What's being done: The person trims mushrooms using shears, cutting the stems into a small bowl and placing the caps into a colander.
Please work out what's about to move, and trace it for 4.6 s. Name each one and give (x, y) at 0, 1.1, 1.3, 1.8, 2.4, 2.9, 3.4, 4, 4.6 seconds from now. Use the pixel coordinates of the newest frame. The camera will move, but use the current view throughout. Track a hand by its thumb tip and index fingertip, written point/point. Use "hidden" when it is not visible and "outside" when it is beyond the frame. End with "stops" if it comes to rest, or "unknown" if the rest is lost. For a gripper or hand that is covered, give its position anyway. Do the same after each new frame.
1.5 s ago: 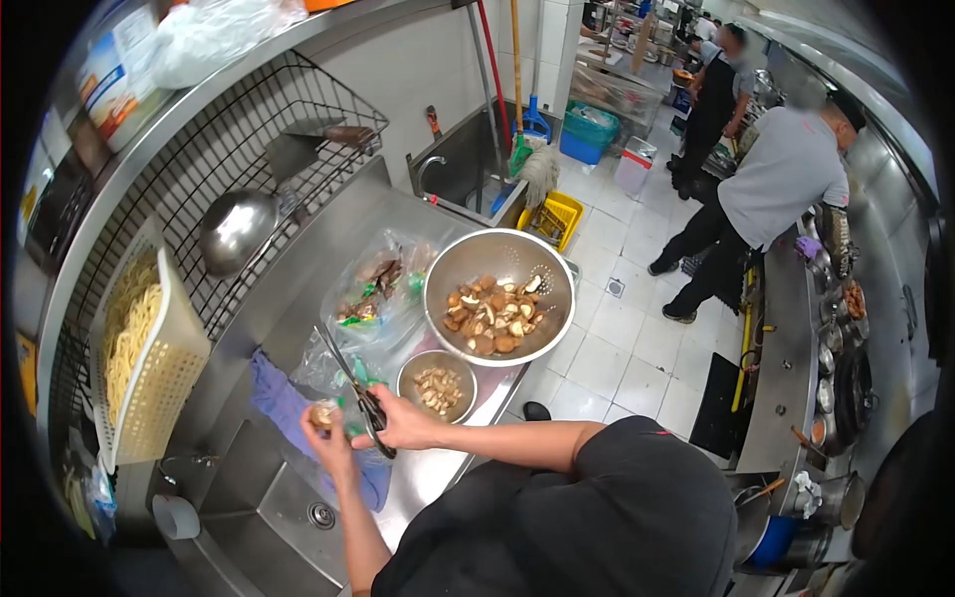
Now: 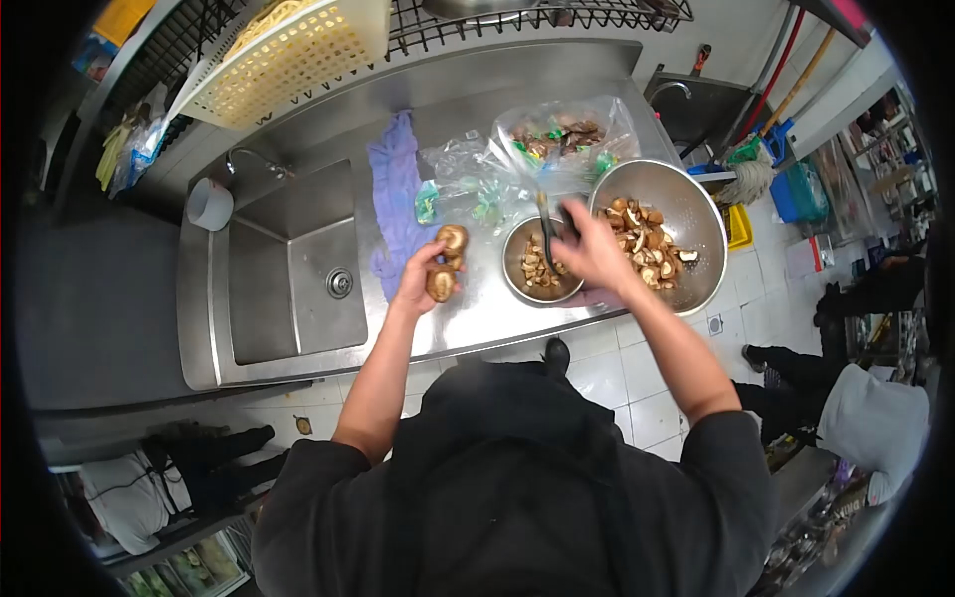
black-handled kitchen shears: (546, 224) (570, 311) (582, 319) (624, 294) (659, 298) (587, 297) (585, 303) (652, 293) (654, 282)
handful of brown mushrooms: (446, 261) (526, 258) (523, 241) (629, 229) (604, 218) (544, 249) (539, 255) (642, 240) (574, 230)
left hand: (440, 240)/(456, 241) (522, 249)/(515, 266) (521, 233)/(515, 245) (624, 222)/(618, 232) (618, 218)/(617, 209) (540, 231)/(548, 235) (537, 229)/(537, 234) (651, 219)/(643, 228) (571, 185)/(585, 213)
right hand: (555, 243)/(561, 205) (573, 341)/(585, 320) (587, 329)/(572, 341) (611, 311)/(614, 287) (647, 309)/(648, 299) (595, 335)/(610, 301) (577, 332)/(582, 315) (641, 311)/(637, 299) (636, 306)/(641, 295)

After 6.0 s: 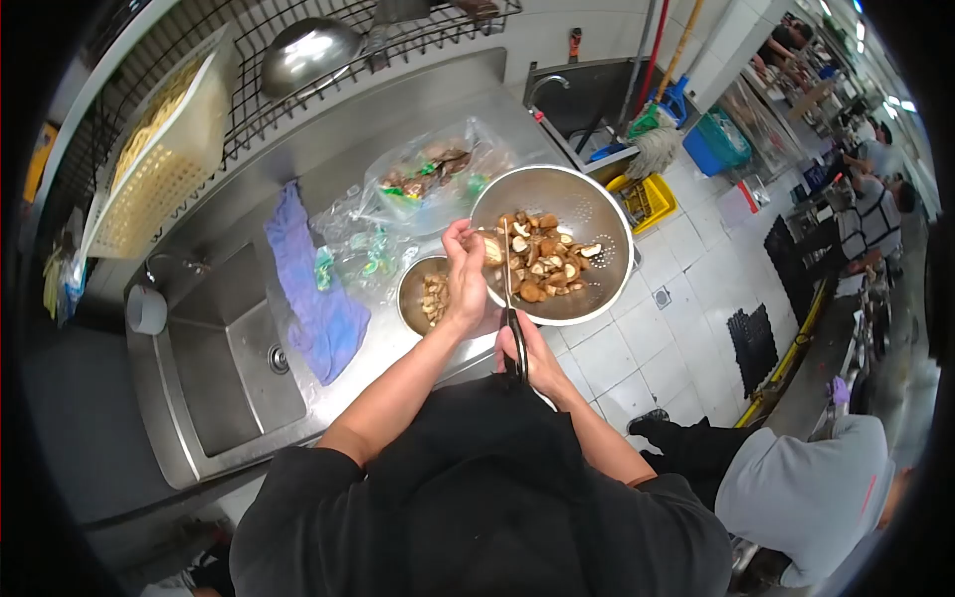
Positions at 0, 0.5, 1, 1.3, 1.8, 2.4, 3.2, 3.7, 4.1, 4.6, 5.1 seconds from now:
black-handled kitchen shears: (509, 306) (542, 301) (530, 297) (535, 295) (529, 303) (534, 303) (530, 297) (376, 336) (352, 348) (337, 322) (348, 276)
clear and green mushroom packet: (406, 184) (406, 184) (406, 184) (406, 184) (406, 184) (406, 184) (385, 172) (338, 298) (338, 296) (341, 298) (345, 298)
handful of brown mushrooms: (491, 249) (520, 238) (520, 235) (509, 233) (521, 240) (526, 242) hidden hidden hidden hidden hidden
left hand: (477, 237)/(466, 222) (519, 242)/(510, 225) (518, 239)/(509, 220) (505, 237)/(498, 221) (512, 239)/(509, 220) (521, 229)/(522, 229) (361, 192)/(360, 167) (349, 324)/(334, 312) (333, 327)/(319, 313) (331, 332)/(318, 317) (324, 311)/(311, 302)
right hand: (500, 330)/(496, 319) (531, 328)/(533, 308) (517, 331)/(521, 307) (517, 322)/(520, 313) (518, 330)/(524, 307) (520, 327)/(528, 316) (517, 321)/(517, 310) (373, 342)/(386, 357) (348, 352)/(356, 362) (338, 325)/(334, 330) (344, 295)/(354, 268)

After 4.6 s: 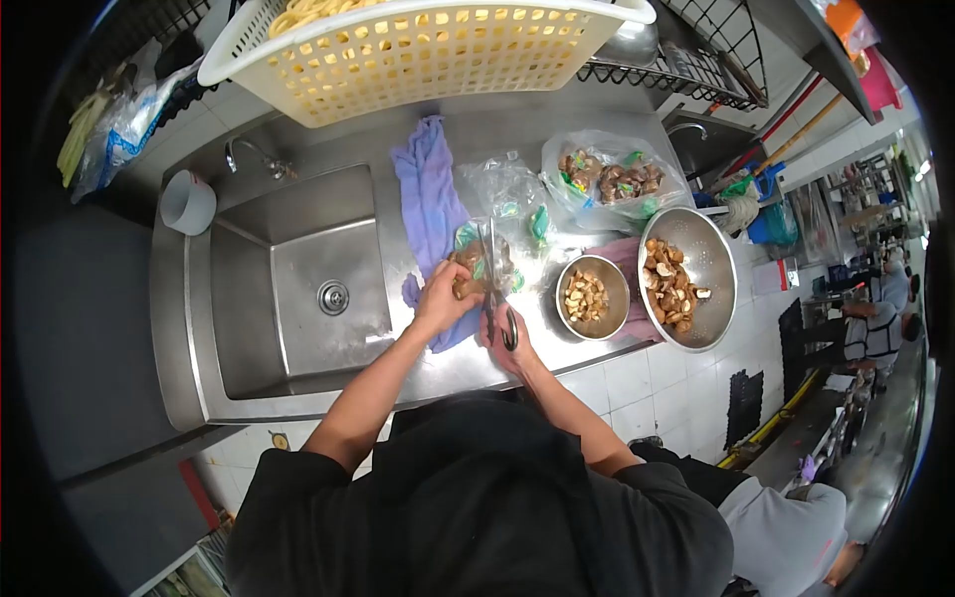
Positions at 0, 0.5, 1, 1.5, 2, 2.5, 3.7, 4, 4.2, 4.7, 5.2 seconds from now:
black-handled kitchen shears: (495, 294) (520, 249) (501, 238) (503, 250) (493, 247) (507, 234) (594, 329) (603, 339) (624, 336) (604, 310) (636, 328)
clear and green mushroom packet: (482, 264) (491, 268) (482, 269) (486, 269) (481, 271) (475, 267) (454, 272) (477, 282) stops
left hand: (477, 300)/(466, 281) (486, 279)/(473, 263) (477, 273)/(465, 265) (483, 272)/(477, 267) (480, 269)/(475, 267) (452, 261)/(450, 256) (498, 287)/(496, 277) (542, 312)/(539, 278) (544, 308)/(541, 271) (548, 311)/(540, 292) (533, 302)/(540, 277)
right hand: (505, 300)/(482, 300) (510, 267)/(527, 243) (498, 257)/(513, 242) (501, 266)/(520, 253) (485, 270)/(506, 254) (510, 268)/(523, 251) (575, 349)/(587, 339) (594, 367)/(600, 344) (624, 364)/(624, 340) (624, 316)/(614, 295) (648, 349)/(645, 330)

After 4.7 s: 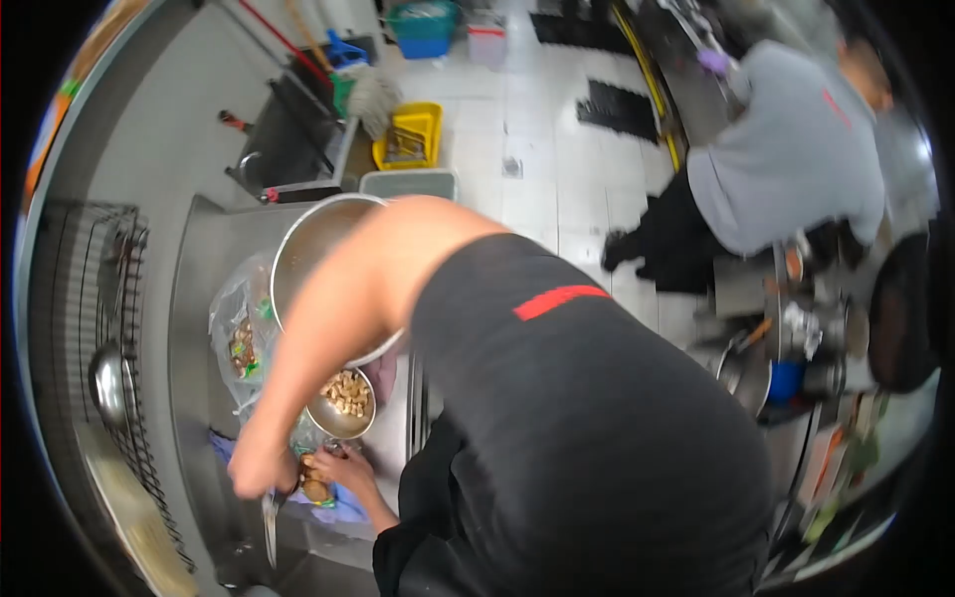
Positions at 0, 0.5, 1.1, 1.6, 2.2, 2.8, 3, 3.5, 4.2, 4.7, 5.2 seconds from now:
black-handled kitchen shears: (270, 515) (283, 499) (364, 439) (390, 452) (350, 415) (351, 429) (351, 421) (372, 412) (368, 386) (380, 319) (393, 297)
handful of brown mushrooms: hidden hidden hidden (342, 481) (330, 502) (331, 457) (334, 445) (339, 446) (310, 378) (316, 310) (334, 300)
left hand: (343, 442)/(324, 446) (335, 449)/(313, 440) (345, 455)/(330, 455) (355, 475)/(330, 483) (329, 487)/(321, 493) (295, 452)/(304, 426) (305, 437)/(312, 416) (308, 435)/(325, 421) (304, 380)/(304, 370) (309, 311)/(308, 307) (331, 299)/(314, 294)
right hand: (286, 486)/(273, 480) (311, 481)/(297, 474) (394, 445)/(377, 434) (398, 464)/(406, 454) (379, 426)/(370, 413) (383, 443)/(354, 415) (383, 438)/(355, 408) (405, 422)/(377, 396) (380, 413)/(372, 385) (392, 345)/(386, 325) (414, 317)/(399, 298)

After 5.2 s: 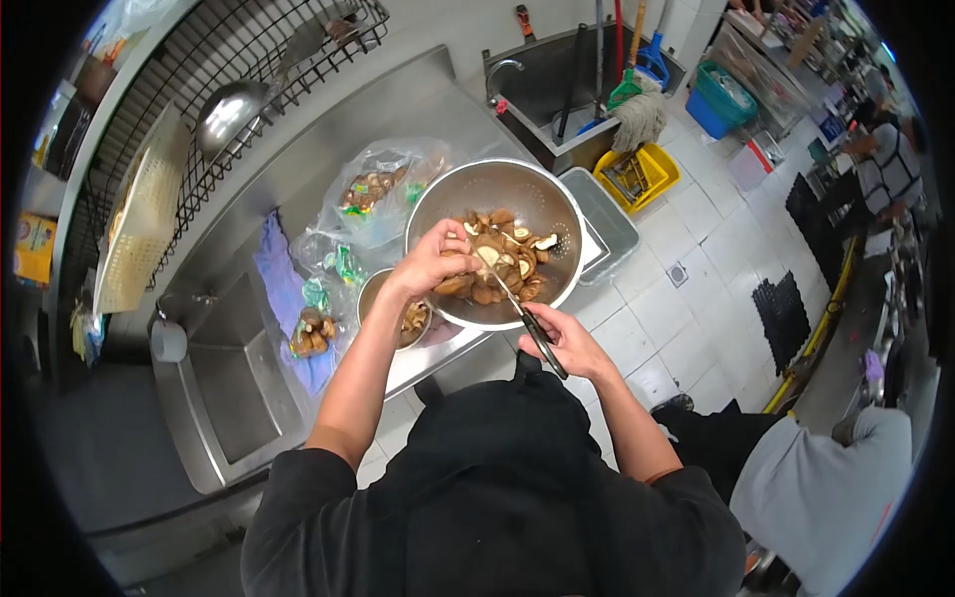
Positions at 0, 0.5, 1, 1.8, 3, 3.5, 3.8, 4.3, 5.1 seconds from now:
black-handled kitchen shears: (519, 309) (532, 295) (509, 284) (413, 336) (494, 313) (494, 310) (461, 319) (475, 323) (539, 297)
handful of brown mushrooms: (477, 261) (447, 261) (438, 260) (349, 313) (429, 250) (418, 250) (401, 263) (427, 270) hidden
left hand: (476, 259)/(467, 238) (439, 236)/(451, 243) (422, 250)/(428, 242) (361, 303)/(359, 300) (443, 258)/(439, 230) (437, 252)/(431, 242) (388, 238)/(413, 243) (415, 250)/(425, 255) (489, 254)/(486, 252)
right hand: (518, 344)/(521, 311) (529, 329)/(532, 300) (514, 328)/(526, 288) (435, 366)/(431, 332) (483, 343)/(491, 320) (477, 342)/(494, 328) (468, 358)/(482, 317) (467, 360)/(486, 332) (523, 326)/(544, 311)

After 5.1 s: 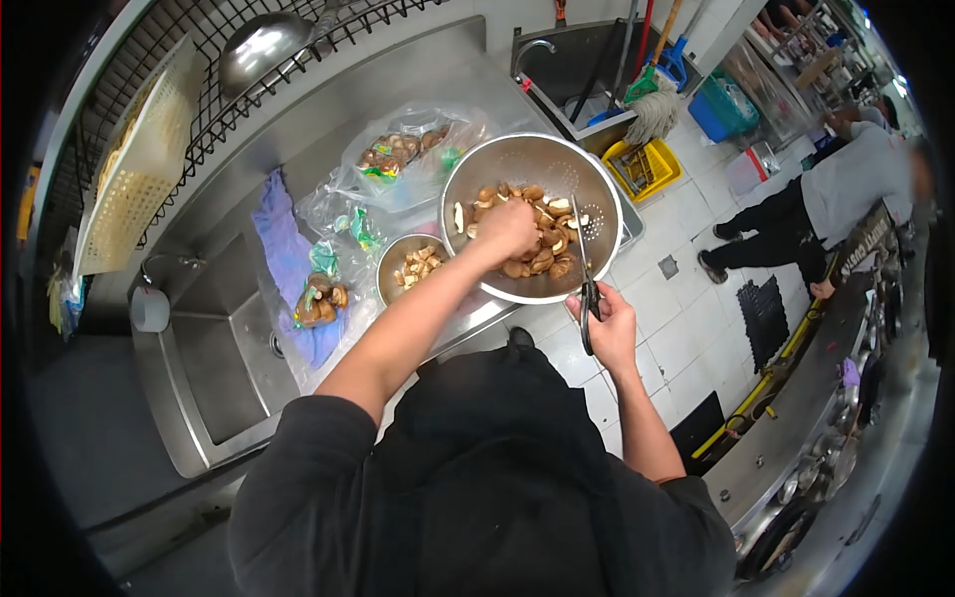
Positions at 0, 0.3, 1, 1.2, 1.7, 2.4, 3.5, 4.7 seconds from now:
black-handled kitchen shears: (585, 273) (573, 270) (526, 292) (531, 291) (541, 292) (551, 284) (430, 314) (455, 316)
clear and green mushroom packet: (318, 300) (318, 300) (318, 300) (318, 300) (318, 300) (318, 300) (304, 282) (306, 288)
left hand: (527, 228)/(521, 226) (436, 258)/(413, 251) (483, 212)/(480, 200) (494, 211)/(493, 199) (501, 226)/(503, 201) (505, 215)/(501, 208) (328, 292)/(304, 263) (346, 276)/(346, 255)
right hand: (572, 300)/(585, 288) (561, 297)/(574, 282) (514, 318)/(518, 297) (517, 313)/(521, 291) (531, 317)/(532, 300) (541, 309)/(539, 303) (424, 345)/(433, 323) (445, 346)/(455, 328)

